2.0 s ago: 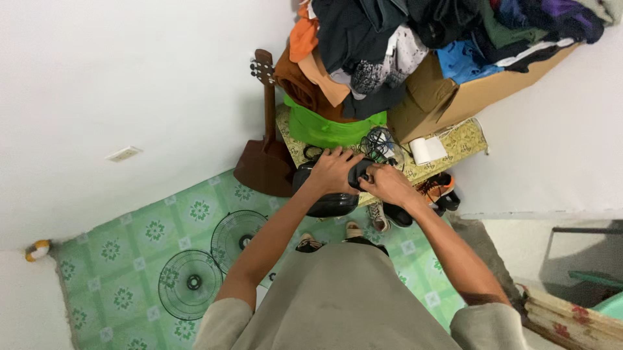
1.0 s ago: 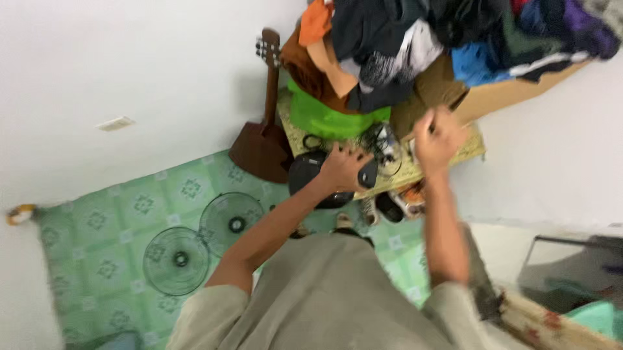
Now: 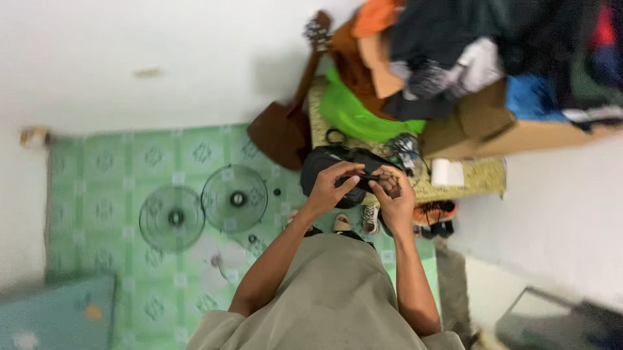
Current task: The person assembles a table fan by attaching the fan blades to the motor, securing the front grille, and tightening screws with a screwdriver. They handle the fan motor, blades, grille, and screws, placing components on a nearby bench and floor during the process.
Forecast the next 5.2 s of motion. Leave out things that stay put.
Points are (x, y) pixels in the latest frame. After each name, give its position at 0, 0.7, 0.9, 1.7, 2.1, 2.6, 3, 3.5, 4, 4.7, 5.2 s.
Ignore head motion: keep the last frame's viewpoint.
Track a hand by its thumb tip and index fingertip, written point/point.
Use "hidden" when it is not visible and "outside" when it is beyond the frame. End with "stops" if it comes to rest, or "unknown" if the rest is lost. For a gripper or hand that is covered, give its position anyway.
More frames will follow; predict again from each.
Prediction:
small black fan knob pin: (368, 177) (270, 228) (247, 254) (227, 300) (230, 290) (243, 286) (244, 278) stops
left hand: (358, 178)/(363, 167) (278, 230)/(278, 219) (260, 255)/(260, 244) (234, 300)/(234, 293) (234, 288)/(235, 285) (246, 283)/(246, 283) (249, 276)/(249, 278) (248, 275)/(247, 278) (261, 279)/(259, 282) (287, 295)/(285, 292) (291, 255)/(289, 244)
right hand: (374, 183)/(382, 167) (278, 230)/(269, 216) (254, 256)/(246, 244) (264, 280)/(263, 278) (285, 274)/(286, 273) (291, 268)/(290, 267) (282, 272)/(282, 270) (279, 269)/(279, 268) (284, 268)/(283, 266) (296, 254)/(293, 251) (365, 219)/(363, 217)

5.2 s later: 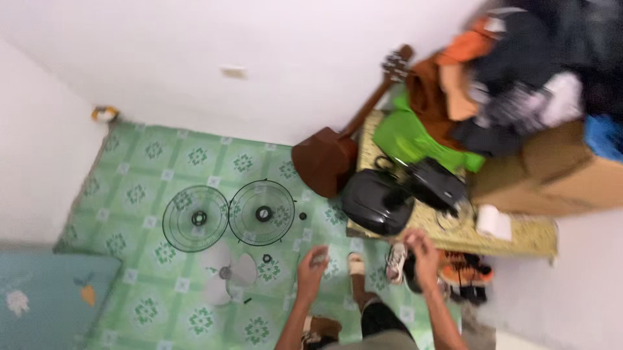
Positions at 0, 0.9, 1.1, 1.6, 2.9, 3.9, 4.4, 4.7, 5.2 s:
black fan motor and stand: (401, 192) (385, 194) (382, 193) (382, 191) (393, 194) (392, 198) (391, 197) (387, 192) (387, 192)
left hand: (327, 258)/(326, 248) (423, 174)/(403, 168) (415, 165)/(407, 166) (403, 143)/(402, 158) (460, 126)/(434, 149) (421, 164)/(414, 160) (406, 165)/(406, 168) (382, 171)/(386, 174) (529, 314)/(529, 317)
right hand: (412, 236)/(408, 235) (438, 210)/(463, 176) (429, 205)/(460, 173) (424, 192)/(460, 163) (452, 182)/(489, 170) (437, 214)/(459, 191) (440, 225)/(463, 207) (442, 239)/(465, 224) outside/(566, 341)

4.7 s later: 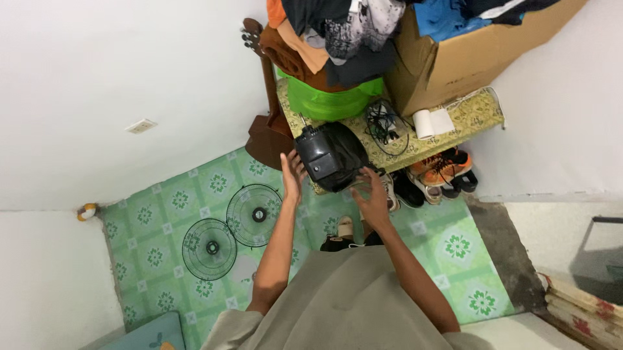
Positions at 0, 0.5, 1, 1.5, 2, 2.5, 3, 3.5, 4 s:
blue and orange screwdriver: hidden hidden hidden outside outside outside outside outside (564, 313)
left hand: (282, 157)/(296, 151) (443, 214)/(454, 211) outside outside outside outside outside outside (537, 294)/(512, 276)
right hand: (352, 189)/(365, 166) (493, 233)/(489, 216) outside outside outside outside outside outside (556, 304)/(533, 282)

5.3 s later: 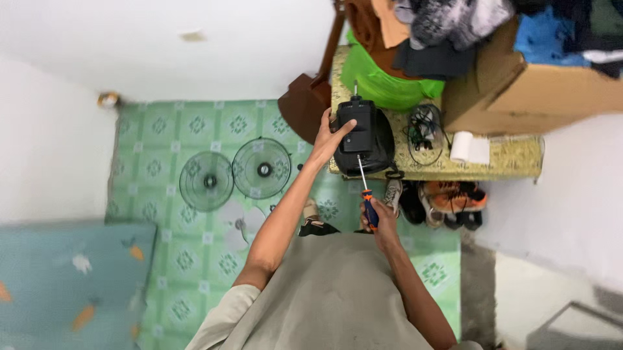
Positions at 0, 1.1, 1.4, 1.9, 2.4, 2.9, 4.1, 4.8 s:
blue and orange screwdriver: (368, 197) (357, 191) (358, 189) (360, 190) (359, 194) stops
left hand: (352, 124)/(327, 109) (360, 132)/(334, 106) (358, 132)/(334, 108) (359, 130)/(333, 106) (359, 131)/(334, 106) (357, 130)/(334, 106) (353, 126)/(336, 108) (338, 134)/(361, 140)
right hand: (373, 200)/(362, 196) (357, 194)/(351, 197) (358, 191)/(352, 192) (361, 192)/(356, 192) (364, 196)/(355, 195) (361, 195)/(349, 189) (354, 199)/(360, 192) (351, 198)/(360, 189)

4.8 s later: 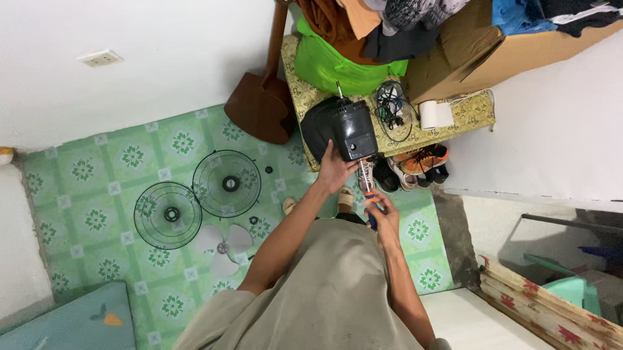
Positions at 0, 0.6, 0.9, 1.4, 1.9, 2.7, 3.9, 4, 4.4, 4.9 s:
blue and orange screwdriver: (370, 197) (371, 197) (374, 194) (381, 198) (378, 167) (370, 188) (362, 193) (362, 193) (362, 195) (365, 203)
left hand: (330, 140)/(353, 139) (334, 141)/(360, 141) (334, 140)/(361, 140) (335, 142)/(359, 140) (334, 141)/(360, 145) (333, 142)/(355, 139) (336, 142)/(359, 141) (336, 142)/(358, 140) (337, 143)/(357, 139) (334, 147)/(364, 150)
right hand: (367, 203)/(370, 191) (377, 198)/(366, 196) (368, 203)/(377, 191) (378, 206)/(378, 199) (363, 160)/(364, 158) (369, 189)/(362, 182) (357, 197)/(355, 191) (357, 198)/(357, 191) (357, 199)/(357, 192) (358, 206)/(358, 199)

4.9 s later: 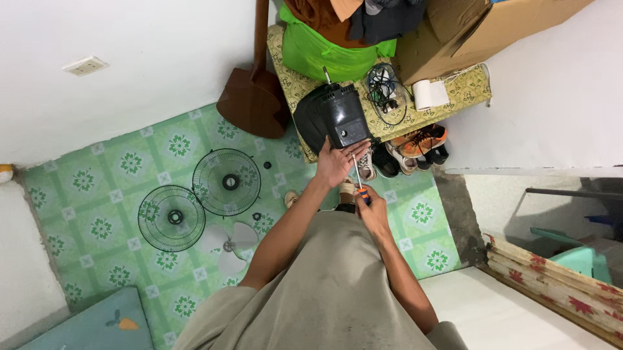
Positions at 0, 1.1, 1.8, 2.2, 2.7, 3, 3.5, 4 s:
blue and orange screwdriver: (362, 190) (362, 192) (339, 196) (329, 201) (325, 213) (329, 242) (335, 226) (340, 226)
small metal screw: (350, 156) (317, 162) (285, 149) (270, 160) (256, 206) (261, 211) (268, 196) hidden
left hand: (327, 135)/(358, 135) (312, 157)/(314, 161) (278, 150)/(282, 143) (261, 159)/(268, 152) (253, 208)/(253, 203) (260, 206)/(261, 205) (268, 192)/(267, 191) (271, 195)/(267, 194)
right hand: (356, 193)/(355, 186) (350, 196)/(352, 196) (330, 200)/(331, 201) (321, 203)/(322, 203) (319, 214)/(319, 214) (315, 231)/(316, 225) (332, 232)/(334, 222) (335, 230)/(339, 220)

